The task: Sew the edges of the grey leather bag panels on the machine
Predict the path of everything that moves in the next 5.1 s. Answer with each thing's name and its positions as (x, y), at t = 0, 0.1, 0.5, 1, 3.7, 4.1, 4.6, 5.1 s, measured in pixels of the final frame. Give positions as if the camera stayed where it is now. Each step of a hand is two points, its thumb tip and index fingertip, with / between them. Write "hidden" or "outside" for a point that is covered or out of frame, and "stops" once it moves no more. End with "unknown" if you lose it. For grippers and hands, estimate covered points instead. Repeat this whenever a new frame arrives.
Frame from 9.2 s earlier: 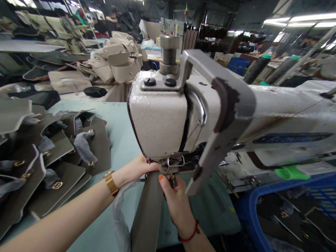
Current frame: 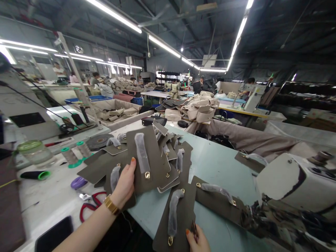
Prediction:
grey leather panel with wrapped handle: (145, 160) (151, 192) (150, 170) stops
grey leather panel with wrapped handle: (176, 216) (175, 218) (163, 213) (166, 210) (174, 218) stops
grey leather panel with wrapped handle: (115, 179) (115, 179) (115, 179) (128, 216) hidden outside outside (282, 192)
small metal thread snips: (195, 230) (206, 235) (182, 223) (184, 218) outside outside outside (271, 247)
left hand: (135, 159)/(141, 160) (143, 184)/(148, 185) (135, 205)/(125, 195) (119, 208)/(115, 204) outside (209, 250)/(204, 227) (219, 234)/(211, 218) (238, 201)/(234, 197)
right hand: (190, 229)/(188, 225) (189, 226)/(192, 218) (171, 215)/(170, 210) (178, 216)/(181, 203) outside outside outside (258, 229)/(249, 245)

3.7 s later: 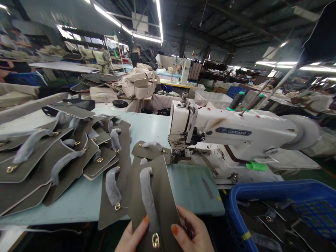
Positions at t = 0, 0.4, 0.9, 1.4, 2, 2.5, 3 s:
grey leather panel with wrapped handle: (152, 203) (138, 183) (150, 148) (167, 125) (168, 129) (170, 126) (172, 125)
small metal thread snips: (188, 228) (187, 208) (177, 186) (179, 162) (178, 163) (178, 162) (176, 163)
left hand: (147, 212)/(146, 202) (136, 188)/(135, 177) (145, 175)/(142, 168) (161, 147)/(160, 146) (162, 151)/(163, 154) (161, 155)/(160, 156) (161, 150)/(159, 151)
right hand: (176, 223)/(171, 207) (175, 201)/(165, 211) (166, 180)/(165, 196) (172, 157)/(167, 169) (172, 156)/(166, 164) (173, 156)/(165, 168) (170, 156)/(162, 166)

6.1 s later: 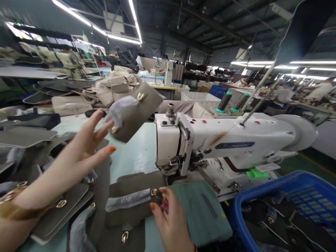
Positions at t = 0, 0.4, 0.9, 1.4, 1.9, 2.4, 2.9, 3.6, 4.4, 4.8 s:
grey leather panel with wrapped handle: (134, 200) (141, 193) (139, 192) (137, 192) (135, 193) (134, 187) stops
small metal thread snips: (165, 206) (184, 198) (177, 191) (179, 190) (175, 191) (175, 195) (176, 199) hidden (174, 199) (174, 198)
right hand: (158, 200)/(159, 193) (176, 192)/(171, 197) (167, 189)/(164, 194) (169, 189)/(165, 199) (164, 186)/(166, 199) (165, 181)/(161, 187) (166, 196)/(160, 206) unknown

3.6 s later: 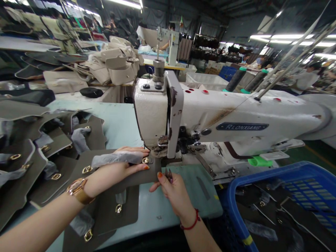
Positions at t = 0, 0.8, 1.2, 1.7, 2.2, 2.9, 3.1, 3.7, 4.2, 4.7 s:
grey leather panel with wrapped handle: (117, 167) (118, 167) (119, 164) (120, 154) (120, 149) (125, 159) stops
small metal thread snips: hidden (167, 180) (167, 179) (167, 172) (167, 165) (165, 165) (165, 165) (168, 167) (168, 172) (168, 177)

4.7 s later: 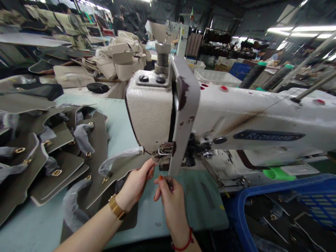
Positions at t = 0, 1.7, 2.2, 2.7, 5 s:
grey leather panel with wrapped handle: (120, 169) (121, 202) (148, 203) (146, 210) (144, 187)
small metal thread snips: (170, 183) (161, 179) (169, 172) (173, 204) (168, 174)
left hand: (155, 160)/(148, 174) (158, 159)/(156, 154) (149, 159)/(155, 153) (149, 195)/(153, 180) (154, 159)/(156, 150)
right hand: (161, 175)/(155, 184) (151, 170)/(149, 182) (159, 176)/(161, 180) (157, 200)/(157, 206) (158, 169)/(154, 174)

